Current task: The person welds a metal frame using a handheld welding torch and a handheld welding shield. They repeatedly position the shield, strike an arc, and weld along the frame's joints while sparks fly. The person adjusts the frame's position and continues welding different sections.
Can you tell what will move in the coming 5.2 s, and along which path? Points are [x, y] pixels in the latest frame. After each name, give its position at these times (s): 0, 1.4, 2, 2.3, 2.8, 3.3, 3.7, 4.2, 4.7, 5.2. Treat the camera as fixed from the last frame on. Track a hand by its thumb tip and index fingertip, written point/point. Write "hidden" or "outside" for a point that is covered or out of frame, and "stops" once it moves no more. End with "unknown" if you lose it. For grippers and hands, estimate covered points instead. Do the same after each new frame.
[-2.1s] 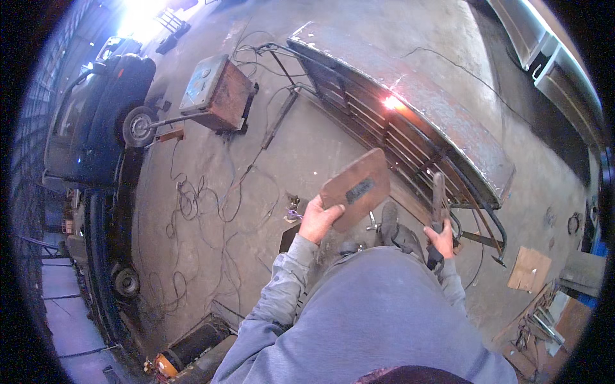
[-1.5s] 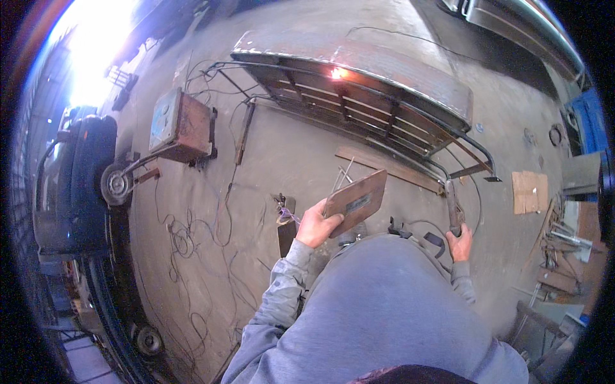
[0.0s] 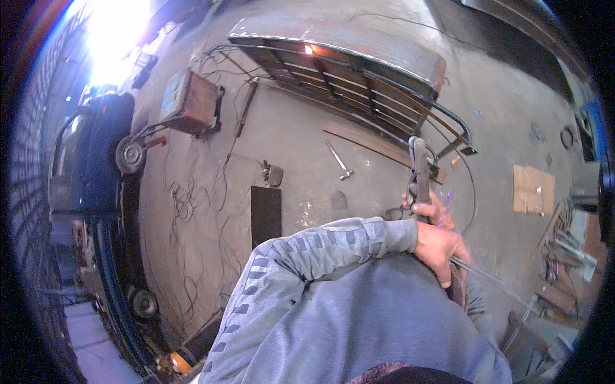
wooden welding shield with dark window: [458, 285] [461, 297] [461, 292] [455, 285] [447, 287] [492, 259] [527, 244] [532, 243] [536, 241] [544, 226]
welding electrode holder: [420, 178] [435, 190] [417, 187] [405, 183] [403, 174] [431, 171] [460, 178] [468, 177] [475, 176] [474, 174]
thin welding rod: [490, 279] [360, 171] [333, 144] [319, 155] [316, 126] [351, 131] [397, 155] [418, 151] [423, 144] [405, 143]
thin welding rod: [486, 274] [352, 161] [325, 156] [309, 137] [309, 121] [345, 127] [391, 154] [414, 149] [420, 140] [397, 138]
left hand: [445, 287]/[459, 280] [359, 175]/[365, 169] [336, 163]/[341, 154] [317, 157]/[324, 149] [313, 128]/[321, 124] [348, 127]/[355, 125] [395, 149]/[395, 148] [419, 149]/[414, 142] [425, 142]/[419, 135] [407, 142]/[402, 142]
right hand: [415, 208]/[411, 188] [423, 210]/[445, 187] [408, 212]/[428, 184] [398, 207]/[416, 178] [394, 201]/[418, 172] [437, 197]/[446, 165] [471, 201]/[469, 169] unknown

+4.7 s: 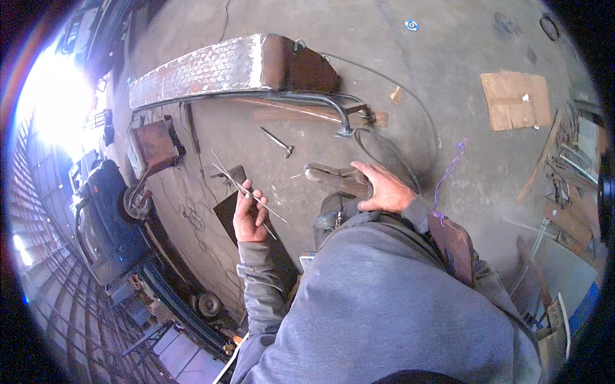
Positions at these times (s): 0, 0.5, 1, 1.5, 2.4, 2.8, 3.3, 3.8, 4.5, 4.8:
wooden welding shield with dark window: [454, 250] [458, 240] [433, 259] [414, 268] [386, 285] [380, 282] [395, 277] [395, 227] [314, 232] [279, 242]
welding electrode holder: [342, 180] [338, 180] [321, 188] [309, 189] [287, 210] [283, 211] [314, 198] [297, 186] [238, 174] [217, 187]
thin welding rod: [250, 194] [242, 192] [239, 197] [251, 207] [224, 214] [224, 215] [254, 183] [243, 191] hidden hidden
thin welding rod: [244, 194] [232, 194] [230, 200] [239, 203] [222, 217] [220, 220] [266, 244] [283, 245] hidden hidden
left hand: [247, 195]/[248, 181] [241, 194]/[243, 189] [238, 199]/[238, 194] [248, 212]/[255, 198] [227, 212]/[227, 210] [227, 215]/[227, 211] [269, 241]/[268, 234] [283, 244]/[283, 236] [276, 216]/[287, 203] [247, 220]/[256, 211]
right hand: [362, 206]/[356, 161] [359, 203]/[348, 157] [337, 212]/[327, 167] [323, 210]/[315, 173] [306, 225]/[284, 197] [301, 227]/[278, 196] [322, 222]/[314, 183] [310, 211]/[300, 173] [235, 194]/[242, 166] [223, 200]/[228, 185]

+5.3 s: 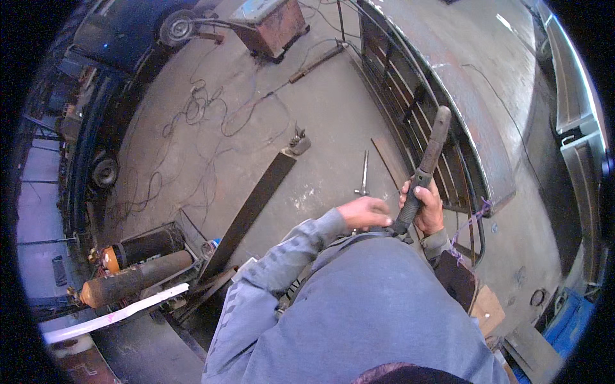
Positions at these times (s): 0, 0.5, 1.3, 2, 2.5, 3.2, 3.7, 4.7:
wooden welding shield with dark window: [457, 281] [471, 233] [402, 74] outside outside outside outside outside
welding electrode holder: [425, 170] [431, 119] [383, 44] [412, 68] [411, 62] [411, 66] [409, 64] [415, 72]
thin welding rod: hidden [438, 131] [430, 64] outside outside outside outside outside
left hand: [390, 221]/[389, 216] [417, 155]/[435, 124] [383, 77]/[397, 69] outside outside outside outside outside
right hand: [423, 186]/[416, 176] [434, 135]/[427, 127] [379, 54]/[386, 55] [409, 76]/[416, 79] [406, 68]/[412, 74] [408, 71]/[416, 78] [405, 71]/[412, 78] [417, 71]/[409, 77]

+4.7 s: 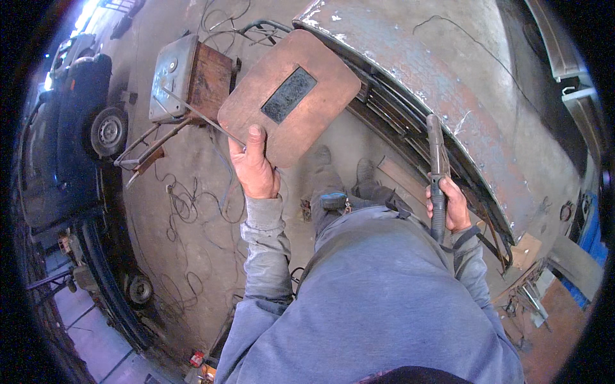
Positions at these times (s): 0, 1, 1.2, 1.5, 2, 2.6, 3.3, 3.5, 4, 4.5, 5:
wooden welding shield with dark window: [289, 97] [295, 86] [287, 89] [275, 86] [319, 88] [356, 98] [292, 79] [278, 82] [362, 104] [356, 102] [353, 101]
welding electrode holder: [438, 171] [420, 168] [416, 166] [428, 173] [425, 158] [430, 163] [426, 159] [426, 159] [430, 166] stops
thin welding rod: [211, 122] [219, 112] [217, 122] [201, 126] [236, 112] [275, 97] [219, 118] [211, 125] [279, 93] [273, 96] [271, 97]
left hand: [254, 126]/[241, 110] [257, 112]/[246, 97] [252, 118]/[237, 103] [244, 122]/[225, 108] [289, 119]/[272, 98] [329, 122]/[321, 99] [268, 114]/[248, 100] [253, 115]/[231, 102] [333, 129]/[322, 102] [324, 128]/[318, 104] [323, 127]/[315, 104]
right hand: [444, 178]/[430, 175] [420, 192]/[420, 179] [419, 192]/[426, 177] [429, 203]/[433, 190] [427, 185]/[433, 174] [426, 181]/[428, 175] [428, 187]/[432, 178] [428, 187]/[434, 176] [427, 184]/[429, 177] [427, 183]/[428, 182] [427, 182]/[427, 182]

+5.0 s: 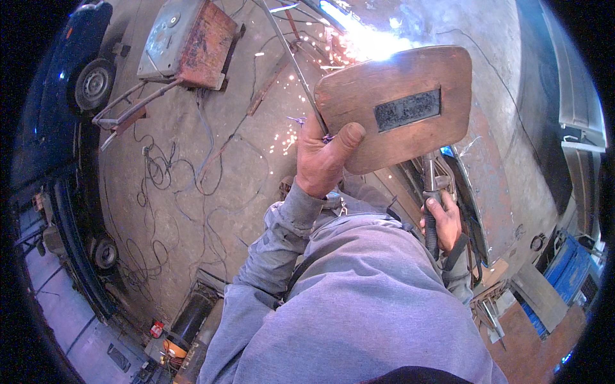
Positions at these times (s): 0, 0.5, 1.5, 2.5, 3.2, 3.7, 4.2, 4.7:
wooden welding shield with dark window: [396, 108] [397, 108] [398, 111] [397, 109] [354, 70] [337, 66] [403, 114] [400, 111]
thin welding rod: [301, 77] [303, 76] [299, 81] [302, 80] [256, 92] [237, 93] [308, 83] [305, 83]
left hand: [358, 129]/[348, 97] [360, 127]/[349, 94] [357, 134]/[346, 99] [356, 128]/[349, 96] [313, 103]/[292, 76] [296, 102]/[271, 77] [361, 134]/[354, 98] [358, 131]/[350, 96]

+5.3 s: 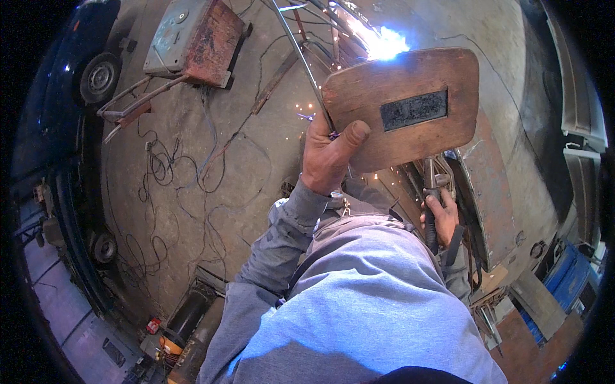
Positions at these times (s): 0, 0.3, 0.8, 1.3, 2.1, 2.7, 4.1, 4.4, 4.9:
wooden welding shield with dark window: [403, 109] [397, 104] [325, 63] [395, 106] [403, 112] [371, 84] [404, 114] [403, 113] [358, 73]
thin welding rod: hidden hidden [410, 102] hidden hidden hidden hidden hidden [419, 114]
thin welding rod: [310, 80] [303, 77] [231, 93] [299, 79] [312, 81] [281, 96] [310, 83] [310, 83] [259, 90]
left hand: [361, 127]/[357, 95] [357, 122]/[347, 90] [285, 95]/[257, 72] [353, 127]/[345, 93] [361, 131]/[355, 99] [330, 113]/[314, 82] [361, 132]/[353, 98] [361, 131]/[354, 98] [312, 104]/[289, 76]

